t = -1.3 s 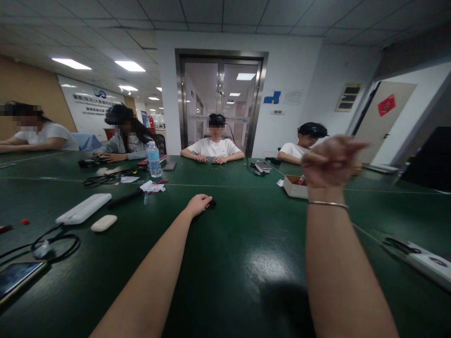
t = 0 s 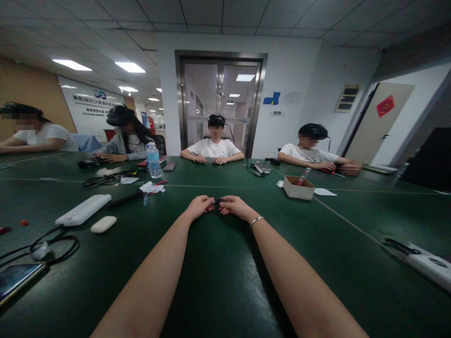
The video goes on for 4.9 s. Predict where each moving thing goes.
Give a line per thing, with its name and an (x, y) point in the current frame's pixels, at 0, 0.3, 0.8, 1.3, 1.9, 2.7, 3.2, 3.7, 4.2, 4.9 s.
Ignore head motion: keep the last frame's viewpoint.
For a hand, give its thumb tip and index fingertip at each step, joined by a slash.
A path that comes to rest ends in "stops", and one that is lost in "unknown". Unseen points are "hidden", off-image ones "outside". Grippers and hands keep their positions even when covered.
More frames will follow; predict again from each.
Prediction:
left hand: (214, 199)/(212, 204) (219, 200)/(217, 203) (217, 208)/(209, 200) outside (217, 194)/(219, 199) (212, 197)/(211, 193) (213, 196)/(213, 196) (212, 194)/(213, 195) (214, 199)/(215, 195) (214, 195)/(212, 194)
right hand: (219, 205)/(218, 202) (218, 205)/(218, 201) (227, 196)/(228, 196) (230, 197)/(231, 196) (222, 204)/(223, 201) (215, 193)/(216, 194) stops

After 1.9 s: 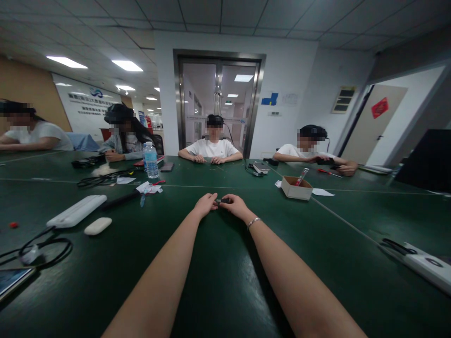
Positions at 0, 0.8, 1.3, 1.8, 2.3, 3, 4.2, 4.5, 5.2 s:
left hand: (216, 195)/(217, 200) (210, 198)/(209, 194) (211, 197)/(211, 197) (210, 195)/(211, 196) (212, 200)/(213, 196) (212, 195)/(210, 195) (211, 197)/(211, 196) (211, 198)/(213, 200) (213, 200)/(214, 198)
right hand: (220, 205)/(221, 202) (213, 194)/(214, 195) (215, 198)/(217, 195) (215, 198)/(217, 196) (216, 194)/(219, 199) (216, 196)/(216, 196) (216, 199)/(219, 196) (217, 204)/(218, 196) (217, 204)/(218, 198)

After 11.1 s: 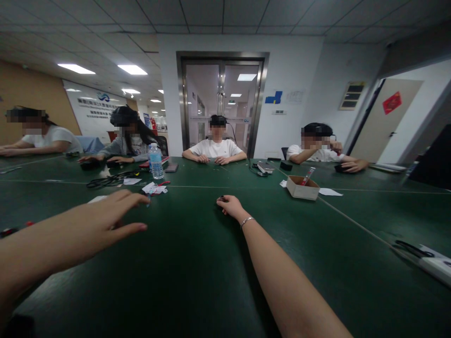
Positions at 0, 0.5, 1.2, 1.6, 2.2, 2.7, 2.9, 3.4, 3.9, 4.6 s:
left hand: (157, 225)/(159, 207) (225, 199)/(227, 195) (216, 201)/(217, 200) (216, 198)/(214, 198) (215, 196)/(212, 200) (214, 194)/(212, 204) (213, 194)/(211, 205) (213, 195)/(211, 203) (215, 198)/(214, 198) (216, 196)/(214, 203)
right hand: (217, 203)/(217, 202) (219, 206)/(219, 204) (223, 201)/(221, 197) (223, 196)/(223, 197) (222, 199)/(222, 196) (222, 202)/(220, 196) (222, 203)/(220, 197) (221, 201)/(221, 197) stops

